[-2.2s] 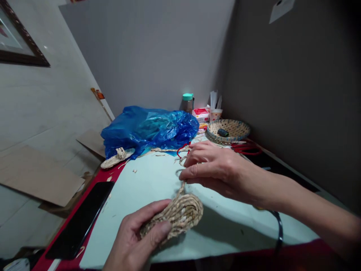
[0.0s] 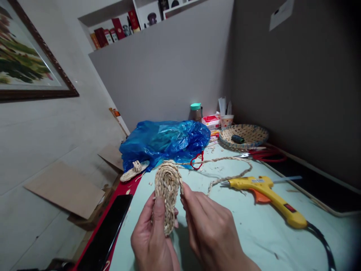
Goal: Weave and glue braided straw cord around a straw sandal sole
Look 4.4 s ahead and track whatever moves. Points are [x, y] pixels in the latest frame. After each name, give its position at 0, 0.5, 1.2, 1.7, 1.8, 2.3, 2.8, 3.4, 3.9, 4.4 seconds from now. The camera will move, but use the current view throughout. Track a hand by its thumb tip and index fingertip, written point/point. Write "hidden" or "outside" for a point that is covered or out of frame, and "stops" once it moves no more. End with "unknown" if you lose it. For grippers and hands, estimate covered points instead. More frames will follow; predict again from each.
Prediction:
woven straw sandal sole: [168, 194] [171, 192] [175, 191] [190, 192] [189, 194] [189, 197] [190, 199] [185, 205] [186, 203] hidden
braided straw cord: [213, 184] [214, 191] [213, 190] [226, 180] [226, 179] [224, 180] [225, 181] [223, 183] [224, 186] hidden
left hand: [164, 196]/[159, 193] [169, 193]/[168, 192] [178, 196]/[180, 189] [139, 196]/[133, 193] [147, 197]/[141, 194] [175, 200]/[176, 201] [166, 194]/[169, 213] [158, 204]/[162, 204] [159, 209]/[160, 210] [154, 200]/[158, 198]
right hand: [189, 204]/[181, 184] [188, 212]/[178, 181] [187, 199]/[178, 183] [199, 188]/[190, 177] [197, 190]/[190, 178] [196, 194]/[188, 183] [195, 195]/[189, 184] [194, 204]/[187, 187] [188, 198]/[186, 192] unknown

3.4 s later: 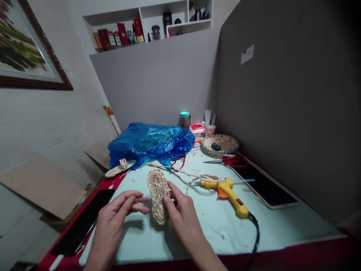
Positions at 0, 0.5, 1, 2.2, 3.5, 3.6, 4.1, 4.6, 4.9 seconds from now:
woven straw sandal sole: [159, 196] [160, 195] hidden [175, 142] [169, 153] [169, 152] [168, 156] [167, 160] [166, 164]
braided straw cord: [193, 180] [193, 183] hidden [189, 152] [214, 160] [215, 160] [214, 161] [211, 161] [209, 161]
left hand: [135, 193]/[140, 195] [134, 195]/[135, 197] [131, 188]/[135, 188] [165, 151]/[166, 158] [158, 174]/[163, 178] [157, 172]/[158, 177] [156, 163]/[157, 167] [154, 163]/[155, 166] [143, 155]/[152, 166]

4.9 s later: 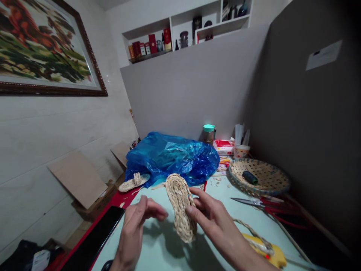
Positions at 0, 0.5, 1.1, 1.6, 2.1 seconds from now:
woven straw sandal sole: [181, 207] [168, 211] [187, 237] [179, 240] [179, 245]
braided straw cord: [247, 227] [187, 193] [200, 181] [199, 180] [207, 185]
left hand: [154, 194]/[164, 209] [165, 197]/[163, 190] [189, 224]/[187, 201] [185, 214]/[189, 199] [181, 217]/[181, 201]
right hand: [186, 204]/[182, 193] [186, 208]/[184, 216] [208, 179]/[201, 177] [189, 217]/[185, 216] [190, 220]/[184, 224]

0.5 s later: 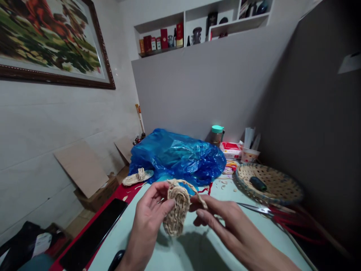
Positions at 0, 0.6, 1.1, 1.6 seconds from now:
woven straw sandal sole: [177, 211] [196, 240] [188, 242] [185, 246]
braided straw cord: [197, 194] [211, 182] [211, 181] [219, 187]
left hand: [175, 195]/[172, 188] [198, 226]/[197, 202] [194, 215]/[198, 200] [189, 217]/[188, 201]
right hand: [197, 209]/[193, 217] [221, 181]/[212, 178] [200, 220]/[195, 218] [200, 222]/[193, 225]

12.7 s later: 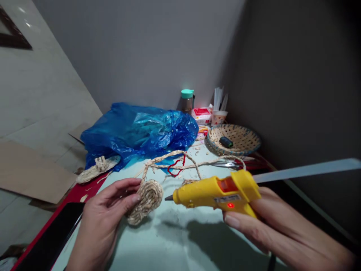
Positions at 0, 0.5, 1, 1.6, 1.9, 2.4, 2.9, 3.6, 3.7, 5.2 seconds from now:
woven straw sandal sole: [145, 202] [142, 217] [179, 209] [187, 230] [190, 226] [188, 222] [184, 219] [182, 215] stops
braided straw cord: [186, 155] [186, 155] [186, 155] [195, 191] [208, 181] [212, 179] [213, 179] [212, 178] [212, 176] [215, 174]
left hand: [142, 192]/[136, 182] [138, 199]/[136, 185] [176, 194]/[177, 181] [182, 214]/[189, 200] [183, 213]/[194, 201] [181, 211]/[193, 201] [183, 207]/[188, 200] [180, 202]/[180, 194] [179, 201]/[180, 193] [181, 201]/[180, 186]

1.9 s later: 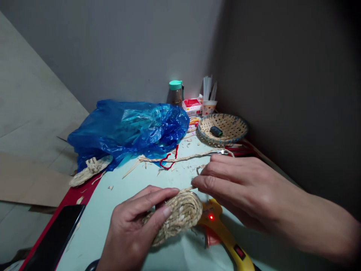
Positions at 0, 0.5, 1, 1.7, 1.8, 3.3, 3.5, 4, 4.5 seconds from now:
woven straw sandal sole: [176, 216] [175, 212] [173, 210] [171, 207] [170, 206] [172, 208] [172, 209] [173, 216] [173, 215]
braided straw cord: [197, 172] [201, 170] [202, 170] [202, 168] [201, 167] [205, 164] stops
left hand: [171, 205]/[180, 194] [170, 203]/[179, 193] [171, 199]/[176, 192] [168, 195]/[169, 188] [168, 195]/[168, 187] [170, 194]/[170, 179] [171, 194]/[171, 179] stops
right hand: [207, 189]/[196, 193] [214, 189]/[199, 193] [209, 193]/[200, 202] [202, 198]/[190, 190] [201, 198]/[189, 191] [202, 189]/[185, 190] [200, 190]/[182, 187] [200, 193]/[185, 194] [193, 195]/[183, 194]

